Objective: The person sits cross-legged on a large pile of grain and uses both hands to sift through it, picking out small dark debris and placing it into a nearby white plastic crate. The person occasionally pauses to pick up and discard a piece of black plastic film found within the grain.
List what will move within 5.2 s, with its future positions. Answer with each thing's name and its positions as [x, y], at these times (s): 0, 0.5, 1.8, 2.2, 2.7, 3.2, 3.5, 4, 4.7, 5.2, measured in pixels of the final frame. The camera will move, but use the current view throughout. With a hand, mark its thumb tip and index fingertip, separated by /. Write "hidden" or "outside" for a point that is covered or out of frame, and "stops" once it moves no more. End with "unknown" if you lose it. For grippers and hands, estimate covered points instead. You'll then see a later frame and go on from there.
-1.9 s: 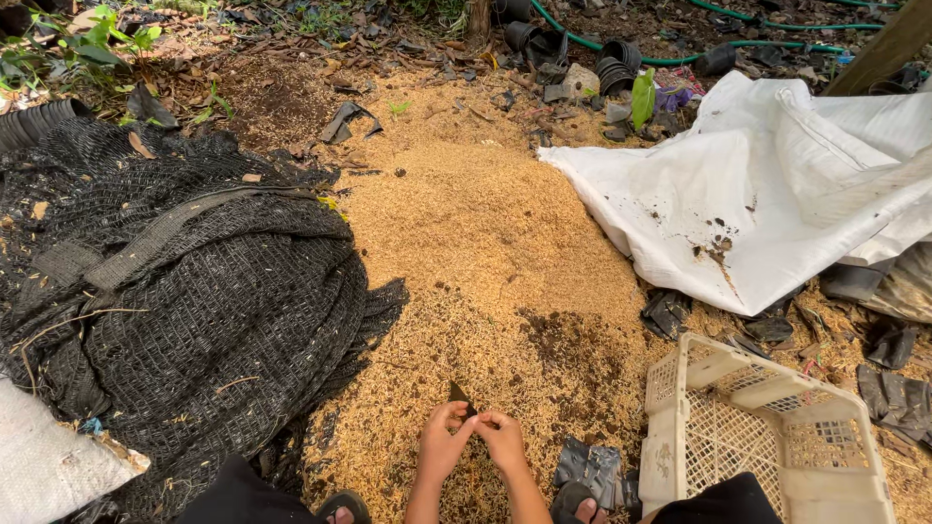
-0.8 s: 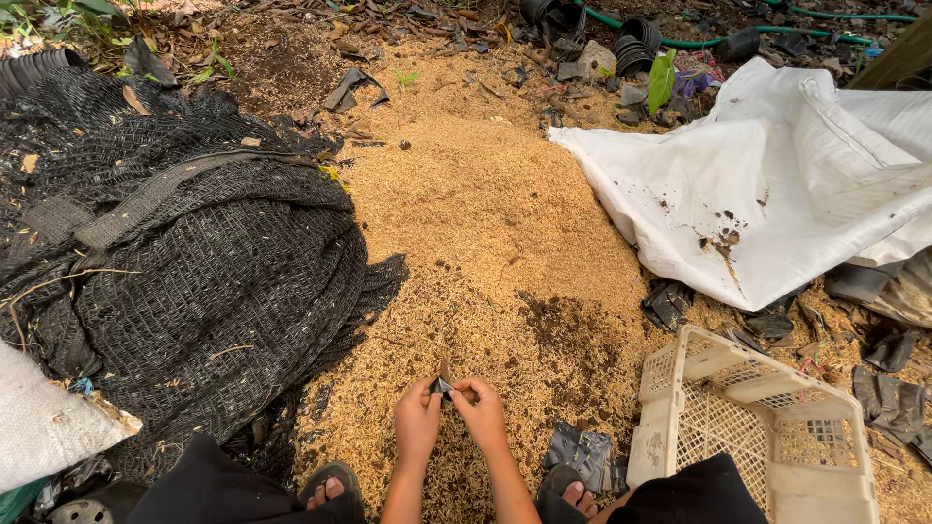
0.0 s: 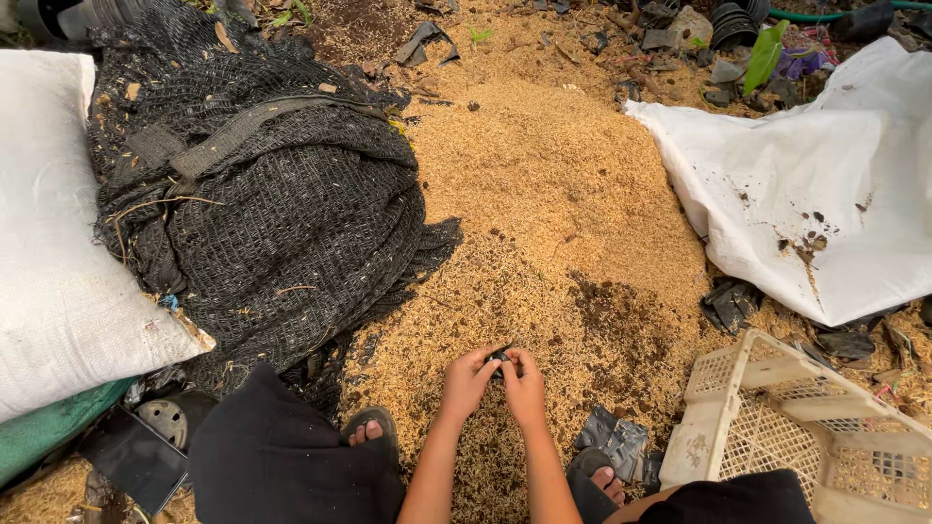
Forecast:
small black plastic planting bag: [498, 358] [499, 347] [493, 350] [485, 360] [491, 364] [485, 372] [501, 359] [507, 362] [504, 396] [456, 387]
left hand: [497, 362]/[498, 346] [486, 359]/[484, 351] [468, 361]/[463, 352] [456, 364]/[458, 347] [467, 353]/[463, 354] [467, 361]/[470, 358] [498, 363]/[467, 335] [484, 370]/[479, 343] [487, 395]/[487, 386] [441, 376]/[441, 371]
right hand: [502, 361]/[502, 357] [510, 355]/[509, 348] [509, 357]/[519, 338] [510, 361]/[513, 357] [520, 371]/[521, 368] [499, 372]/[499, 361] [511, 368]/[522, 356] [524, 366]/[528, 349] [521, 392]/[517, 379] [481, 395]/[498, 358]

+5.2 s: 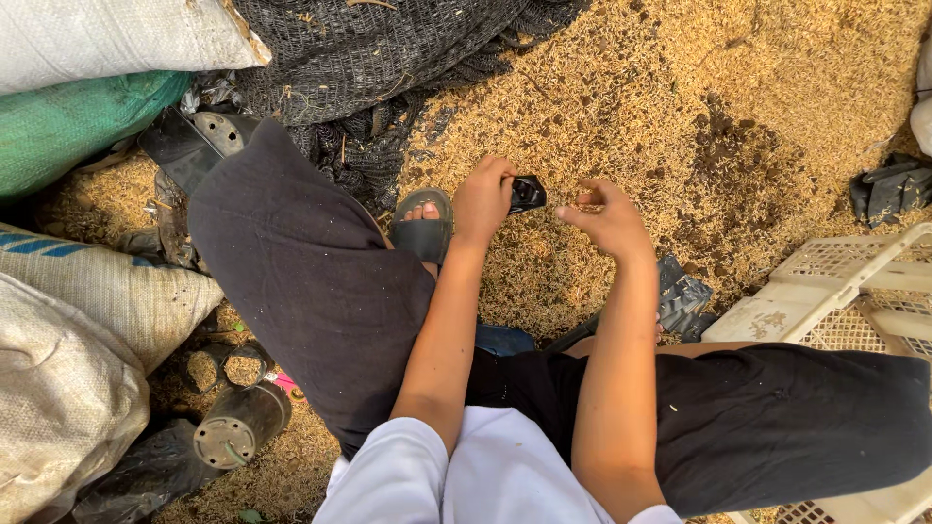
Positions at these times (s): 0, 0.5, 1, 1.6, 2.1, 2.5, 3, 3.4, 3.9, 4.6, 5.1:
small black plastic planting bag: [526, 194] [520, 183] [530, 205] [503, 173] [464, 168] [528, 182] [557, 206] [539, 200] [546, 203] [518, 200] [505, 179]
left hand: [513, 177]/[515, 172] [502, 175]/[489, 142] [509, 190]/[518, 186] [492, 185]/[490, 155] [455, 188]/[457, 154] [512, 196]/[513, 166] [538, 219]/[552, 191] [532, 222]/[524, 180] [529, 221]/[537, 185] [520, 215]/[518, 175] [499, 193]/[493, 150]

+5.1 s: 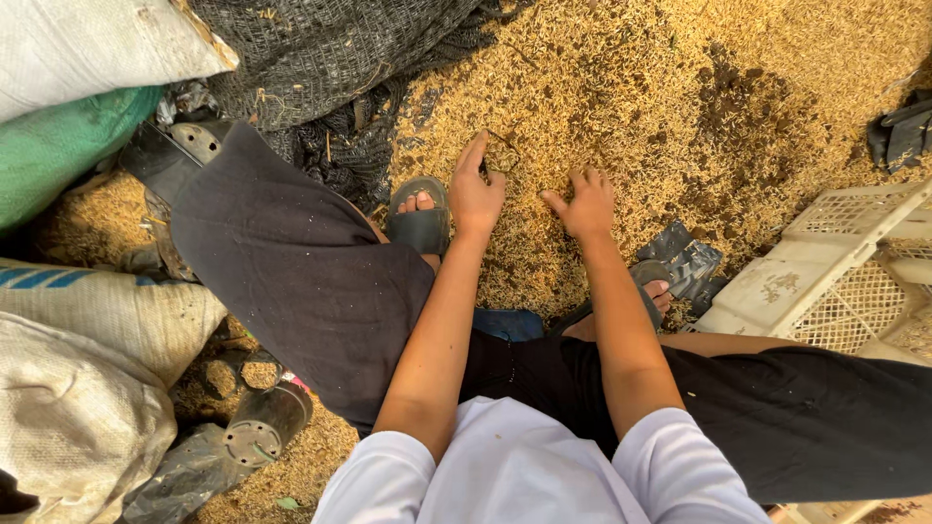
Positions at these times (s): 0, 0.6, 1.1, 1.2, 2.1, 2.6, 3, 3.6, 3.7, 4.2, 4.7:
small black plastic planting bag: [499, 157] [527, 186] [521, 187] [532, 206] [533, 196] [509, 197] [447, 141] [459, 153] [468, 154] [489, 168] [488, 181]
left hand: [494, 172]/[484, 128] [521, 199]/[517, 159] [510, 187]/[500, 167] [521, 195]/[505, 173] [537, 214]/[525, 177] [496, 192]/[494, 178] [431, 161]/[430, 136] [437, 165]/[436, 136] [445, 168]/[445, 139] [467, 167]/[473, 147] [464, 180]/[466, 169]
right hand: [537, 191]/[568, 164] [559, 184]/[560, 185] [562, 180]/[567, 171] [569, 208]/[580, 200] [545, 205]/[544, 189] [541, 274]/[555, 275] [464, 277]/[464, 263] [524, 287]/[523, 287] [533, 239]/[530, 240] [473, 234]/[478, 220] [511, 207]/[540, 168]

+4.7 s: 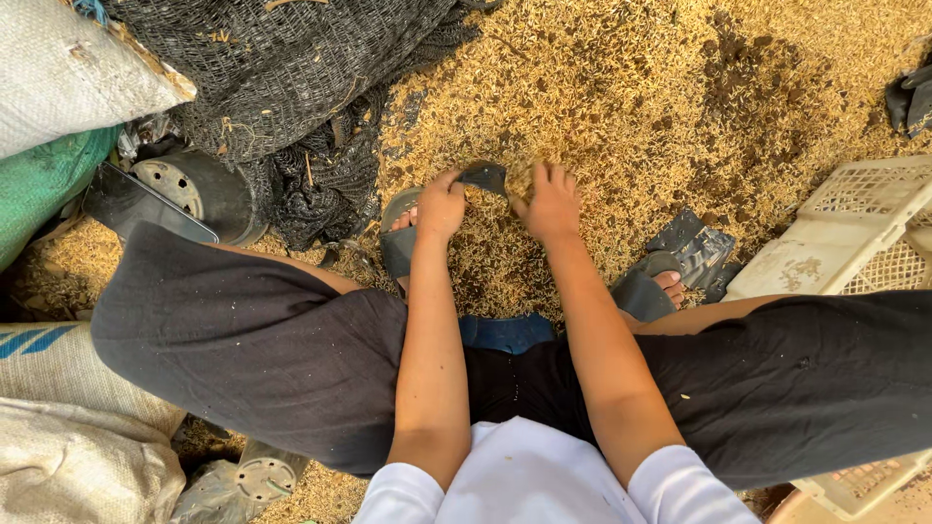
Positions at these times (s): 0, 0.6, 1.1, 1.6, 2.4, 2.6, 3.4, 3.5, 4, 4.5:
small black plastic planting bag: [482, 179] [517, 204] [523, 196] [509, 194] [512, 201] [512, 204] stops
left hand: [456, 181]/[458, 168] [514, 192]/[517, 185] [517, 187]/[510, 172] [512, 188]/[501, 175] [491, 188]/[487, 186] [496, 193]/[489, 196] [521, 200]/[522, 240] [524, 208]/[522, 244] [410, 145]/[406, 144] [516, 207]/[503, 183]
right hand: [509, 204]/[536, 160] [528, 237]/[532, 211] [541, 203]/[545, 193] [527, 226]/[532, 190] [495, 247]/[501, 192] [501, 255]/[503, 200] [543, 213]/[541, 219] [544, 210]/[537, 220] [531, 234]/[566, 216] [540, 253]/[546, 251]

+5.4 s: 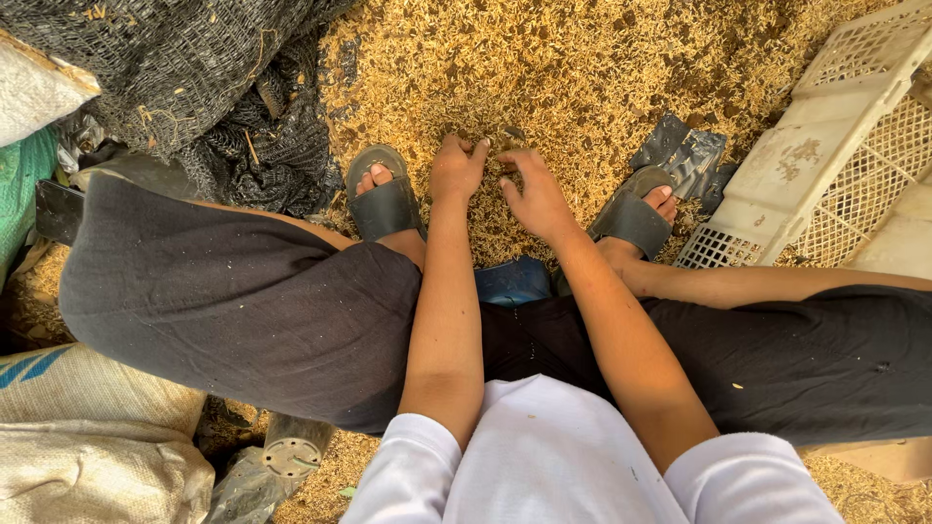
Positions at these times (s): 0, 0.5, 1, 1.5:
left hand: [486, 141]/[467, 149] [493, 150]/[486, 161] [511, 108]/[496, 101] [511, 128]/[512, 124]
right hand: [502, 186]/[504, 159] [510, 195]/[498, 158] [486, 211]/[500, 157] [484, 210]/[502, 147]

